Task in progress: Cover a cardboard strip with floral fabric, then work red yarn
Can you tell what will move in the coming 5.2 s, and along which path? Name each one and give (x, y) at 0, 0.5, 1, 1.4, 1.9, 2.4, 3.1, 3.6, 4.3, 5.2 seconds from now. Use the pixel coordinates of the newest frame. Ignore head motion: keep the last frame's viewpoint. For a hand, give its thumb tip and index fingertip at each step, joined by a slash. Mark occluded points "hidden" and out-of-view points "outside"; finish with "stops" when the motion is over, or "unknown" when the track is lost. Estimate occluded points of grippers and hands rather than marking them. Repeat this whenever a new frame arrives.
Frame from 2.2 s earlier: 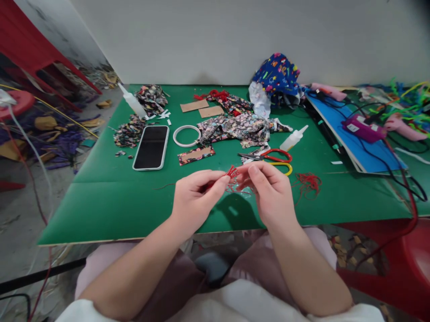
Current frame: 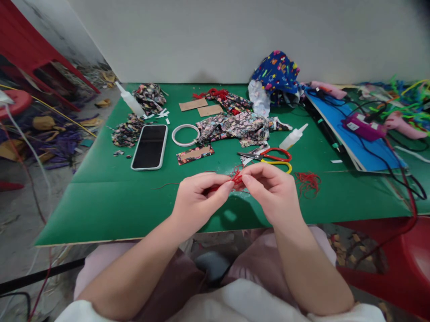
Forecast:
small red yarn bundle: (236, 180) (225, 173) (235, 180) (236, 180) (236, 178) (236, 181) (232, 178) (232, 181) stops
left hand: (230, 184)/(235, 188) (221, 178)/(226, 177) (229, 184)/(235, 189) (231, 184)/(237, 188) (230, 183)/(235, 184) (234, 186)/(241, 185) (226, 181)/(230, 185) (226, 186)/(232, 188) stops
right hand: (242, 176)/(241, 181) (241, 175)/(235, 168) (230, 186)/(236, 180) (234, 184)/(241, 181) (228, 189)/(229, 171) (233, 183)/(243, 183) (253, 168)/(250, 167) (239, 186)/(235, 186) (240, 182)/(237, 184) (229, 187)/(233, 176)

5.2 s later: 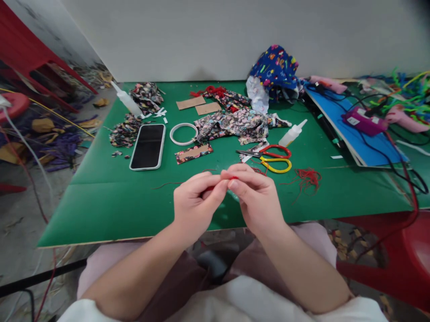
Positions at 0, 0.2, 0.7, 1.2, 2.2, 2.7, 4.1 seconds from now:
small red yarn bundle: (230, 180) (230, 180) (252, 222) (244, 206) (212, 161) (201, 164) (177, 168)
left hand: (226, 183)/(229, 183) (226, 182)/(230, 184) (245, 220)/(250, 226) (243, 209)/(246, 220) (192, 171)/(198, 149) (201, 175)/(206, 150) (120, 160)/(195, 181)
right hand: (227, 185)/(230, 175) (228, 184)/(233, 177) (245, 227)/(251, 222) (244, 206)/(250, 207) (210, 143)/(215, 143) (202, 143)/(208, 144) (174, 144)/(179, 145)

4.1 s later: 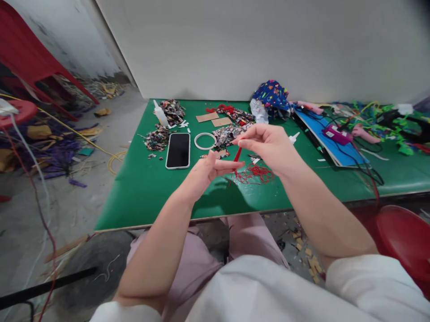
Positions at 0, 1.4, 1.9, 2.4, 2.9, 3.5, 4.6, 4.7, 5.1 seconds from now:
small red yarn bundle: (237, 156) (258, 145) (275, 147) (269, 151) (289, 161) (289, 182) (281, 158) (276, 154) (277, 154)
loose tangle of red thread: (255, 174) (255, 174) (255, 174) (258, 173) (257, 172) (257, 172) (268, 167) stops
left hand: (214, 149)/(242, 166) (245, 179)/(248, 173) (254, 185)/(252, 184) (240, 178)/(237, 175) (186, 169)/(188, 169) (182, 167)/(180, 163) (247, 157)/(245, 160) (248, 160)/(245, 162) (232, 166)/(231, 165)
right hand: (236, 142)/(239, 143) (266, 120)/(269, 121) (283, 130)/(286, 131) (277, 140)/(278, 141) (297, 152)/(300, 154) (295, 173)/(297, 175) (288, 147)/(286, 148) (281, 145)/(277, 145) (280, 144)/(278, 145)

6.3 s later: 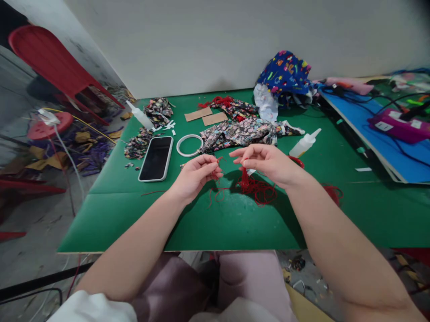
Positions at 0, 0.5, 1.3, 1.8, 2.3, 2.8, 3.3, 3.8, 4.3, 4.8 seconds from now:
small red yarn bundle: (245, 176) (225, 186) (218, 186) (213, 190) (219, 188) (223, 176) (227, 183) (223, 175) stops
loose tangle of red thread: (254, 190) (245, 192) hidden hidden hidden (231, 187) stops
left hand: (219, 164)/(217, 163) (215, 163)/(211, 154) (218, 166)/(217, 153) (211, 159)/(208, 149) (214, 159)/(199, 139) (221, 172)/(222, 151) (221, 175)/(230, 156) (221, 166)/(206, 141) (218, 163)/(203, 141) (226, 172)/(207, 141)
right hand: (241, 164)/(244, 164) (226, 180)/(230, 179) (211, 181)/(216, 182) (212, 190)/(214, 191) (217, 182)/(219, 183) (223, 167)/(225, 166) (223, 168)/(224, 171) (226, 166)/(226, 169) (221, 168)/(222, 172) (223, 166)/(226, 167)

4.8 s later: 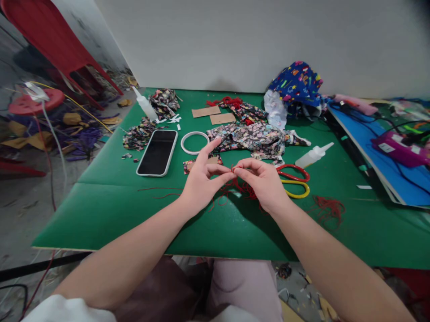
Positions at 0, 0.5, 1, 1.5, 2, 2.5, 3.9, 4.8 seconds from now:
small red yarn bundle: (235, 181) (236, 184) (236, 184) (235, 187) (234, 186) (233, 187) stops
left hand: (236, 175)/(218, 140) (236, 178)/(225, 146) (238, 178)/(231, 154) (236, 180)/(234, 156) (229, 180)/(233, 152) (232, 179)/(232, 150) (235, 180)/(225, 138) (232, 179)/(227, 141)
right hand: (235, 169)/(236, 170) (234, 173)/(234, 175) (235, 171)/(234, 175) (233, 171)/(233, 174) (231, 179)/(233, 180) (233, 178)/(234, 181) (232, 174)/(232, 175) (231, 176)/(230, 175)

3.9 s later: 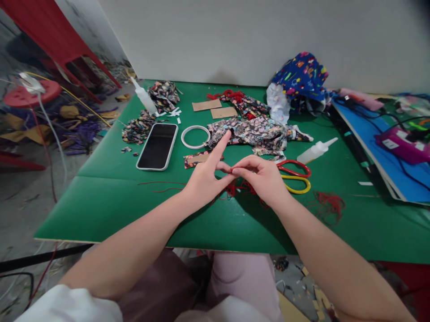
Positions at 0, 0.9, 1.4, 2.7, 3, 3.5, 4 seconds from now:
small red yarn bundle: (232, 185) (232, 184) (234, 184) (227, 175) (230, 161) (226, 155) (228, 158)
left hand: (236, 174)/(227, 131) (233, 174)/(229, 135) (239, 174)/(232, 138) (233, 158)/(247, 152) (234, 164)/(239, 171) (224, 158)/(229, 163) (226, 162)/(233, 163)
right hand: (233, 169)/(233, 170) (232, 171)/(231, 169) (234, 168)/(236, 168) (233, 156)/(235, 159) (231, 157)/(234, 159) (230, 157)/(226, 151) (230, 157)/(229, 157)

